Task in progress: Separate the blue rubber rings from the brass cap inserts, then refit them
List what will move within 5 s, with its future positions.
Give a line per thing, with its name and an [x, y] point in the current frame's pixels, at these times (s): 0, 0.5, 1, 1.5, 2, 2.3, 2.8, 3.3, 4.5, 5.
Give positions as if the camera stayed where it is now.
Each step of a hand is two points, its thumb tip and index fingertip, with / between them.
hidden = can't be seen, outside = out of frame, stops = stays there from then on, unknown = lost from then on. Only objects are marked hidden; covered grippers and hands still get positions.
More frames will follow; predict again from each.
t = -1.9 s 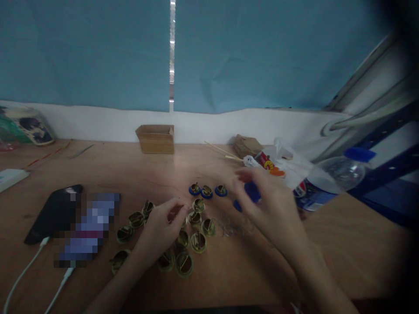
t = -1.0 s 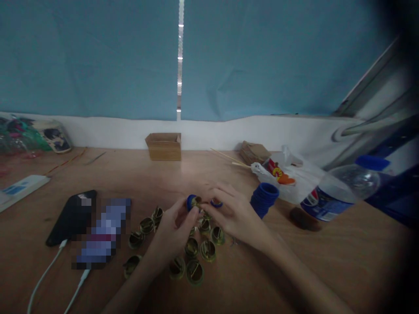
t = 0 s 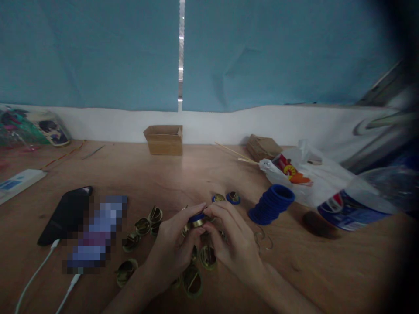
blue rubber ring: [197, 217] [198, 217] [204, 214] [203, 214] [203, 218] [197, 210] [194, 221] [189, 202] [187, 196] [193, 198]
brass cap insert: [197, 223] [199, 220] [203, 207] [201, 208] [200, 208] [205, 194] [194, 203] [196, 211] [195, 214] [201, 220]
left hand: [198, 225]/[205, 207] [198, 223]/[205, 202] [192, 218]/[199, 210] [195, 222]/[192, 215] [194, 222]/[194, 220] [195, 214]/[190, 214] [189, 201]/[195, 217] [194, 210]/[199, 209] [194, 218]/[198, 203] [191, 222]/[202, 209]
right hand: [210, 220]/[203, 215] [209, 220]/[202, 217] [210, 217]/[206, 211] [208, 217]/[207, 207] [206, 219]/[208, 218] [224, 197]/[212, 190] [203, 236]/[191, 212] [205, 221]/[203, 222] [205, 217]/[203, 227] [210, 212]/[223, 235]

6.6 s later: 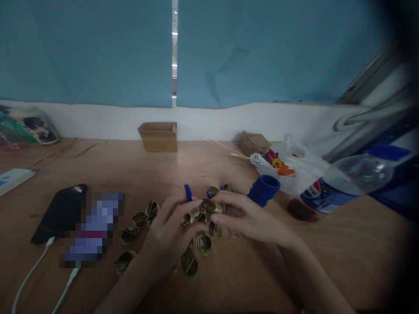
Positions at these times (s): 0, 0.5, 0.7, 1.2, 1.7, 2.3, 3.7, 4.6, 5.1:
blue rubber ring: [188, 192] [169, 184] [175, 190] [186, 197] [207, 209] [272, 178] stops
brass cap insert: [208, 207] [188, 185] [191, 189] [190, 193] stops
blue rubber ring: [212, 194] [212, 194] [212, 194] [212, 194] [212, 194] [212, 194] [190, 202] [190, 207] [193, 212]
brass cap insert: [213, 191] [213, 191] [213, 191] [213, 191] [213, 191] [213, 191] [191, 208] [192, 212] [193, 216]
left hand: [198, 218]/[200, 204] [172, 196]/[175, 192] [175, 194]/[175, 192] [183, 200]/[183, 188] [198, 212]/[202, 199] [196, 215]/[205, 217] [198, 213]/[205, 200] [196, 217]/[200, 202] [197, 220]/[202, 206]
right hand: [210, 216]/[210, 214] [188, 189]/[186, 189] [189, 194]/[189, 192] [193, 211]/[184, 189] [213, 216]/[208, 198] [271, 182]/[269, 175] [200, 209]/[195, 197] [205, 212]/[200, 202] [207, 212]/[200, 208]

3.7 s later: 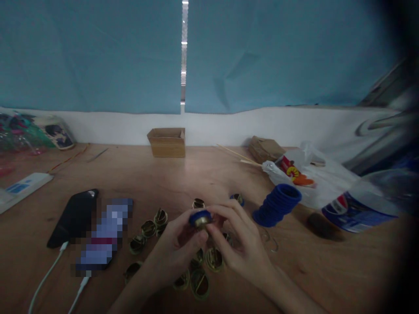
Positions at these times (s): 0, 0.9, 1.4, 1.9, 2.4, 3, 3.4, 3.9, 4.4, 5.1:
blue rubber ring: [200, 215] [200, 220] [204, 227] [213, 225] [208, 223] [209, 230] [203, 231] [199, 235] [202, 223] [207, 206]
brass cap insert: [202, 222] [203, 227] [204, 232] [209, 217] [204, 215] [207, 223] [202, 219] [218, 192] [198, 213] [208, 231]
left hand: [209, 229]/[217, 215] [206, 233]/[211, 217] [207, 235]/[214, 221] [200, 228]/[212, 218] [195, 227]/[201, 220] [200, 233]/[198, 229] [195, 229]/[199, 230] [201, 226]/[194, 216] [198, 210]/[206, 214] [212, 240]/[213, 221]
right hand: [211, 223]/[205, 212] [216, 227]/[211, 217] [218, 227]/[211, 223] [220, 224]/[213, 222] [215, 227]/[210, 221] [217, 229]/[215, 226] [213, 226]/[210, 226] [227, 202]/[221, 187] [213, 239]/[193, 233] [213, 224]/[218, 227]

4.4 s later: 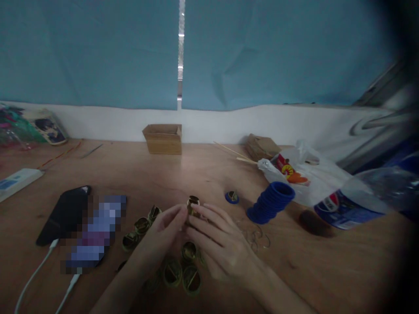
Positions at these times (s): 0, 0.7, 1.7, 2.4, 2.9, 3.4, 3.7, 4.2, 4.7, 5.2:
blue rubber ring: [195, 220] [200, 203] [179, 192] [214, 221] [252, 202] [285, 186] stops
brass cap insert: [191, 210] [201, 228] [182, 215] [208, 251] [206, 234] [205, 234] [203, 232] [201, 230] [206, 217] [197, 188]
left hand: [191, 207]/[200, 211] [205, 237]/[206, 218] [186, 222]/[182, 203] [210, 267]/[220, 241] [205, 243]/[212, 223] [207, 244]/[212, 224] [207, 243]/[209, 224] [205, 243]/[206, 219] [195, 229]/[200, 206] [184, 215]/[188, 208]
right hand: [206, 236]/[185, 230] [206, 221]/[211, 224] [237, 226]/[241, 237] [216, 222]/[206, 213] unknown

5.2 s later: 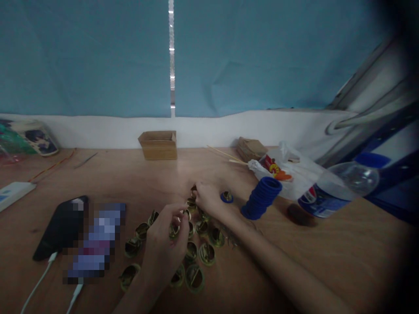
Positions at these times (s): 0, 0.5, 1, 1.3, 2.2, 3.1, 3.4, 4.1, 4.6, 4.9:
blue rubber ring: [227, 198] hidden hidden hidden [183, 211] [206, 251] [204, 256] [203, 258] [202, 264] [203, 264]
brass cap insert: [227, 195] hidden hidden hidden hidden [211, 264] [207, 269] [207, 270] [200, 276] [203, 268]
left hand: [184, 216]/[188, 209] [186, 216]/[190, 215] [187, 218]/[193, 217] [187, 217]/[193, 215] [185, 210]/[184, 200] [207, 263]/[211, 242] [206, 271]/[209, 249] [212, 289]/[204, 253] [221, 310]/[206, 254] [215, 290]/[204, 251]
right hand: [192, 194]/[194, 186] [213, 193]/[216, 186] [215, 192]/[220, 185] [216, 190]/[212, 183] [196, 225]/[181, 215] [217, 264]/[221, 245] [216, 271]/[216, 256] [218, 269]/[214, 254] [214, 268]/[214, 268] [216, 265]/[213, 270]

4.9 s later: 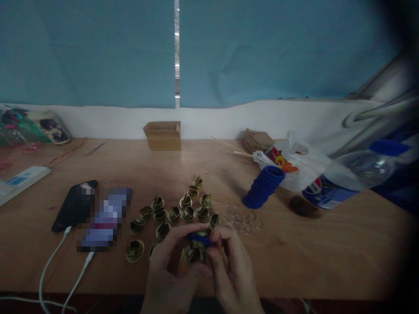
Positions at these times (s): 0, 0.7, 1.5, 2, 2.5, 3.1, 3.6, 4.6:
blue rubber ring: [200, 239] [196, 230] [202, 239] [208, 235] [205, 239] [205, 243] [189, 249] [173, 289]
brass cap insert: [199, 242] [195, 228] [204, 233] [209, 229] [207, 233] [208, 235] [198, 228] [240, 225]
left hand: [211, 263]/[202, 228] [211, 250]/[198, 220] [218, 263]/[203, 226] [218, 251]/[208, 220] [218, 255]/[206, 224] [217, 251]/[204, 223] [191, 232]/[185, 226] [167, 286]/[182, 275]
right hand: [213, 242]/[209, 246] [212, 237]/[207, 235] [217, 245]/[213, 240] [224, 243]/[219, 235] [222, 246]/[216, 239] [221, 252]/[213, 255] [237, 244]/[230, 235] [246, 227]/[245, 235]

